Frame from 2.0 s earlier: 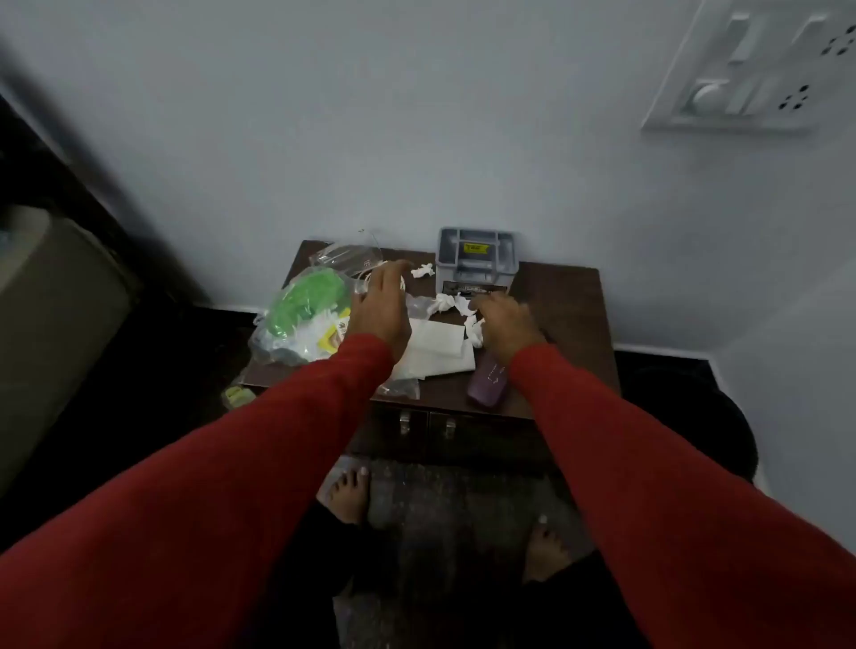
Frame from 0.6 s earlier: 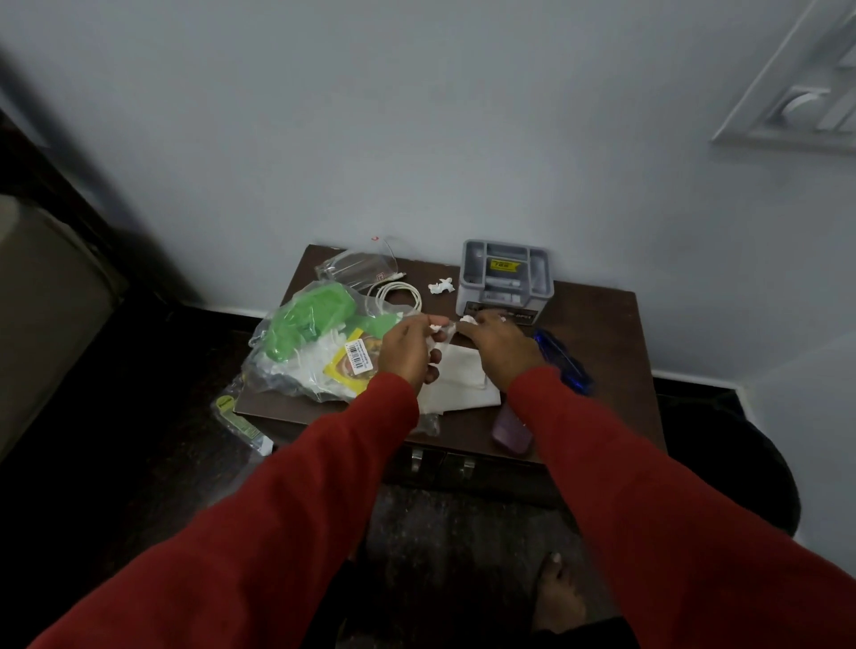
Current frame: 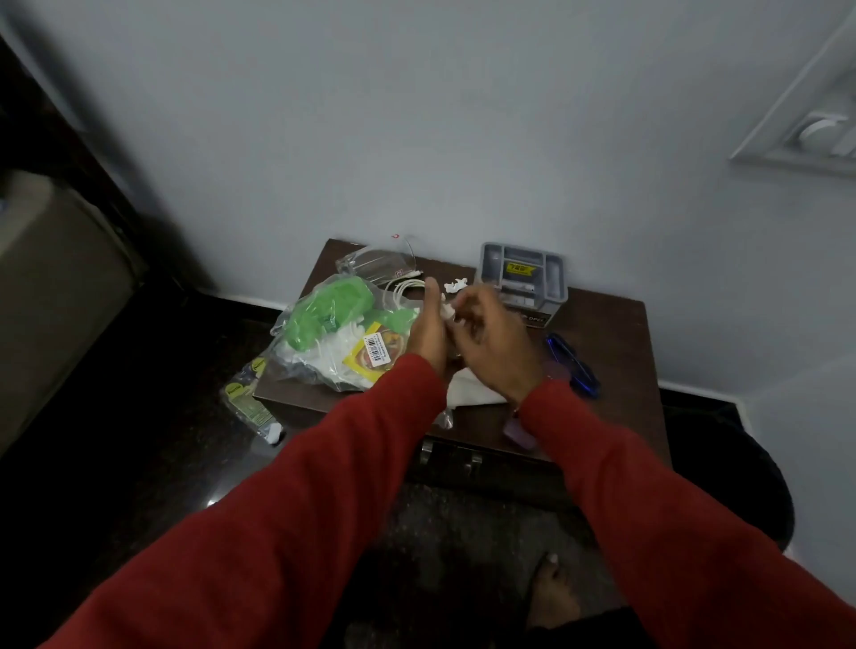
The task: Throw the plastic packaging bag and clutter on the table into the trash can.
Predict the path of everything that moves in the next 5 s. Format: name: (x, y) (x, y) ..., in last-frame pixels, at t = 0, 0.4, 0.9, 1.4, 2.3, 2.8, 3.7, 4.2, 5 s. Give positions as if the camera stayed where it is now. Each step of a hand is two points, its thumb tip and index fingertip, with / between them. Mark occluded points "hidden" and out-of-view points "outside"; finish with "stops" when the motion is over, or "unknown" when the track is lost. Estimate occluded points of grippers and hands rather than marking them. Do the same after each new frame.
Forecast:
green and clear plastic packaging: (340, 329) (340, 329) (340, 329) (340, 329) (353, 331) (351, 277) (684, 352) outside (720, 473)
crumpled white paper scraps: (448, 312) (410, 319) (389, 321) (383, 316) hidden hidden hidden (694, 466) hidden
left hand: (435, 281)/(474, 303) (399, 293)/(422, 307) (377, 285)/(396, 298) (370, 273)/(393, 290) (275, 300)/(289, 330) (290, 266)/(289, 304) (692, 387)/(682, 391) (711, 459)/(737, 443) (730, 479)/(714, 453)
right hand: (450, 319)/(453, 309) (430, 323)/(431, 311) (451, 301)/(437, 285) (452, 287)/(443, 281) (350, 378)/(380, 304) (391, 297)/(374, 252) (839, 399)/(812, 350) outside (720, 497)/(736, 476)

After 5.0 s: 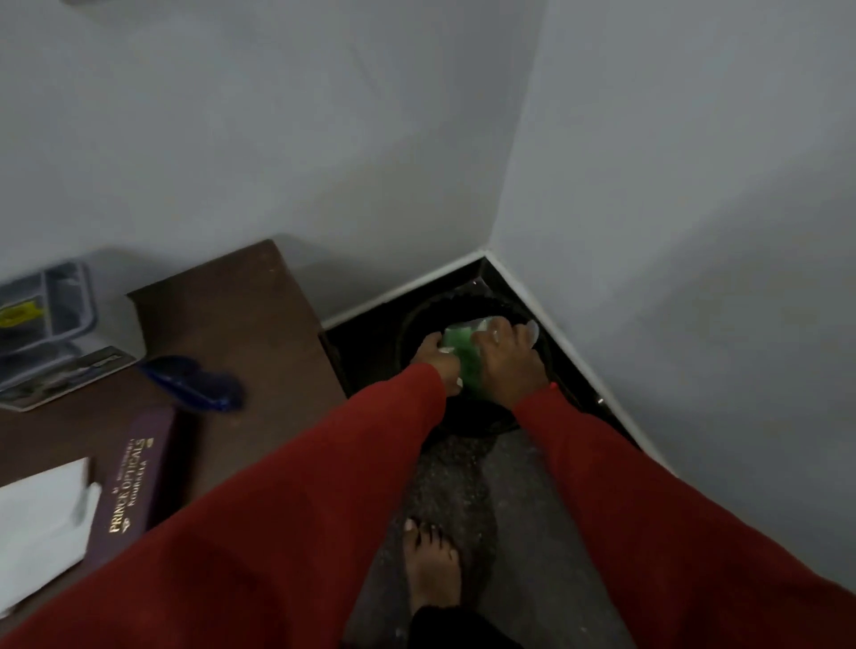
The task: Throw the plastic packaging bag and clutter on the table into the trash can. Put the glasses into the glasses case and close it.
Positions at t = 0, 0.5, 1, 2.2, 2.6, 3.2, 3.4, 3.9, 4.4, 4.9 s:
green and clear plastic packaging: (467, 352) (467, 373) (457, 387) stops
maroon glasses case: (134, 484) (134, 484) (134, 484) (124, 460) (121, 434) (105, 488) (110, 480) (109, 465) (103, 463) (70, 476)
blue glasses: (193, 383) (193, 383) (193, 383) (193, 383) (193, 383) (193, 383) (193, 383) (193, 383) (107, 363) (62, 461)
left hand: (462, 362)/(447, 340) (430, 344)/(415, 306) (202, 372)/(214, 341) (119, 495)/(81, 462) (123, 474)/(88, 431) outside/(53, 462) outside/(69, 461) outside/(46, 453) outside/(41, 452) outside/(48, 452)
right hand: (479, 375)/(482, 343) (502, 363)/(486, 336) (378, 348)/(349, 336) (138, 466)/(119, 463) (122, 461)/(131, 428) (94, 448)/(73, 479) (85, 435)/(94, 477) (167, 401)/(187, 365) (113, 392)/(130, 376) (55, 494)/(89, 460)

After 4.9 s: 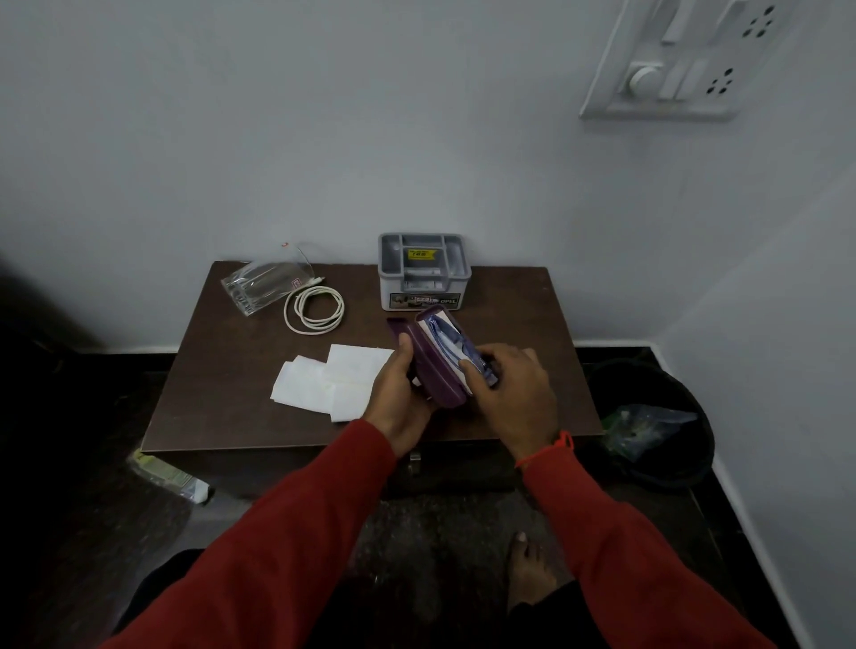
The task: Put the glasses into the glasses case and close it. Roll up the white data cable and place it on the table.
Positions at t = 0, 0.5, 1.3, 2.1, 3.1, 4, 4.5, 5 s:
maroon glasses case: (439, 359) (446, 358) (422, 366) (445, 348) (489, 366) (423, 325) stops
left hand: (406, 338)/(434, 339) (419, 334)/(433, 337) (444, 335)/(424, 334) (441, 337)/(422, 331) (407, 335)/(410, 324) (329, 317)/(333, 306) (269, 323)/(264, 306) (239, 328)/(231, 312)
right hand: (465, 362)/(477, 353) (477, 351)/(469, 346) (429, 390)/(441, 367) (446, 373)/(464, 333) (489, 366)/(506, 362) (439, 339)/(436, 309) (401, 308)/(398, 300) (308, 331)/(322, 311)

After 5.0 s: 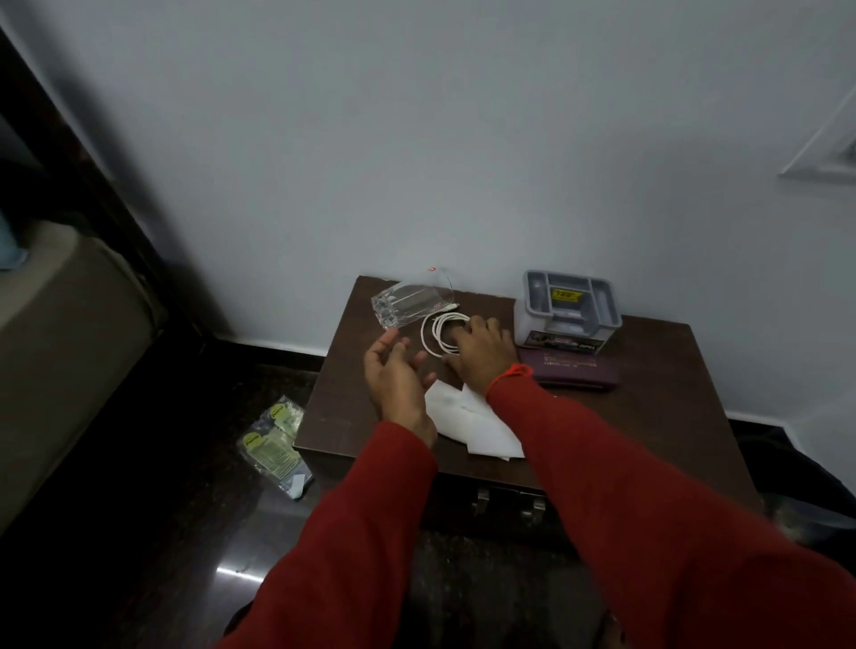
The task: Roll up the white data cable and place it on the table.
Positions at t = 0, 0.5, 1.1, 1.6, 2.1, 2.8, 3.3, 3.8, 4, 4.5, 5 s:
white data cable: (444, 332) (494, 292) (507, 326) (527, 337) (648, 390) (653, 419) (628, 413) (638, 443) (671, 484) (632, 443) (600, 479)
left hand: (401, 346)/(395, 330) (445, 321)/(434, 298) (466, 312)/(487, 327) (491, 298)/(531, 321) (615, 344)/(649, 382) (632, 506)/(652, 378) (594, 387)/(631, 382) (651, 420)/(677, 441) (705, 477)/(725, 501) (633, 443)/(641, 456) (569, 406)/(637, 423)
right hand: (445, 356)/(458, 338) (517, 258)/(506, 265) (512, 272)/(502, 292) (529, 262)/(512, 280) (653, 339)/(637, 357) (686, 385)/(665, 408) (637, 425)/(627, 459) (649, 480)/(683, 522) (683, 458)/(709, 477) (679, 395)/(670, 399) (627, 507)/(580, 460)

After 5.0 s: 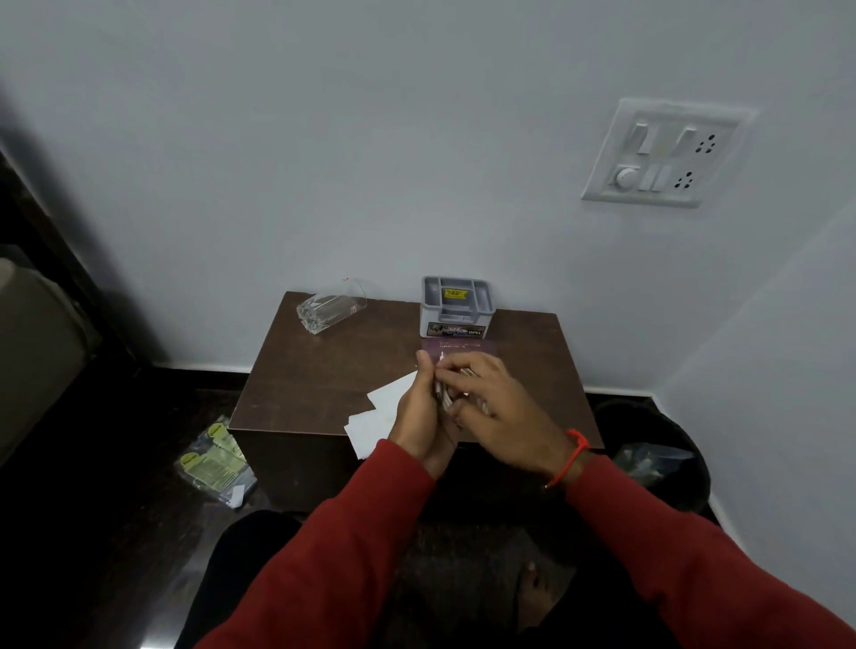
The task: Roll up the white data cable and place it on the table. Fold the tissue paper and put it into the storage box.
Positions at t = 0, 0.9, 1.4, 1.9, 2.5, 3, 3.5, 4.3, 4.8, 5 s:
white data cable: (443, 391) (442, 371) (416, 354) (396, 335) (387, 322) stops
white tissue paper: (391, 393) (391, 393) (391, 393) (391, 393) (391, 393) (391, 393) (391, 393) (418, 347) (424, 334) (448, 329)
white tissue paper: (435, 413) (435, 413) (435, 413) (435, 413) (435, 413) (435, 413) (435, 413) (425, 398) (455, 364) (459, 370)
left hand: (425, 349)/(475, 359) (414, 349)/(431, 360) (392, 332)/(409, 333) (380, 327)/(379, 321) (373, 317)/(374, 322) (375, 320)/(367, 327) (407, 363)/(396, 351) (393, 360)/(387, 372) (411, 353)/(417, 342) (454, 359)/(447, 353)
right hand: (458, 403)/(431, 382) (468, 351)/(451, 363) (428, 363)/(425, 332) (414, 336)/(406, 312) (401, 311)/(399, 309) (404, 321)/(394, 307) (437, 413)/(429, 401) (419, 431)/(416, 421) (480, 347)/(472, 347) (480, 348)/(472, 350)

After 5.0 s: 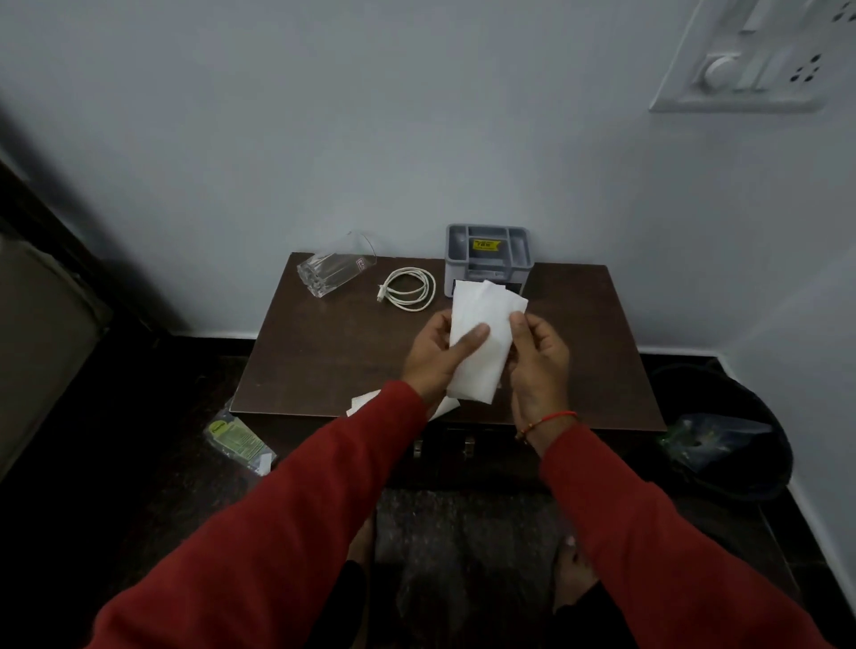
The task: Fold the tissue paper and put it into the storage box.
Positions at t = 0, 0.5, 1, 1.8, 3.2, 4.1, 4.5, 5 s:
white tissue paper: (463, 305) (367, 298) (384, 289) (434, 278) (439, 277) (442, 279) (442, 290) (443, 289)
white tissue paper: (487, 343) (389, 308) (409, 296) (469, 296) (476, 297) (490, 269) (496, 198) (502, 208)
white tissue paper: (401, 404) (399, 411) (474, 331) (539, 237) (485, 221) stops
left hand: (480, 330)/(472, 322) (393, 299)/(382, 294) (402, 288)/(400, 289) (462, 282)/(455, 276) (469, 279)/(460, 280) (458, 270)/(449, 263) (448, 275)/(438, 270) (447, 274)/(439, 269)
right hand: (512, 316)/(502, 319) (423, 438)/(406, 387) (493, 332)/(487, 333) (557, 227)/(558, 220) (469, 240)/(471, 232) (484, 252)/(472, 241) (505, 179)/(500, 165) (521, 192)/(510, 185)

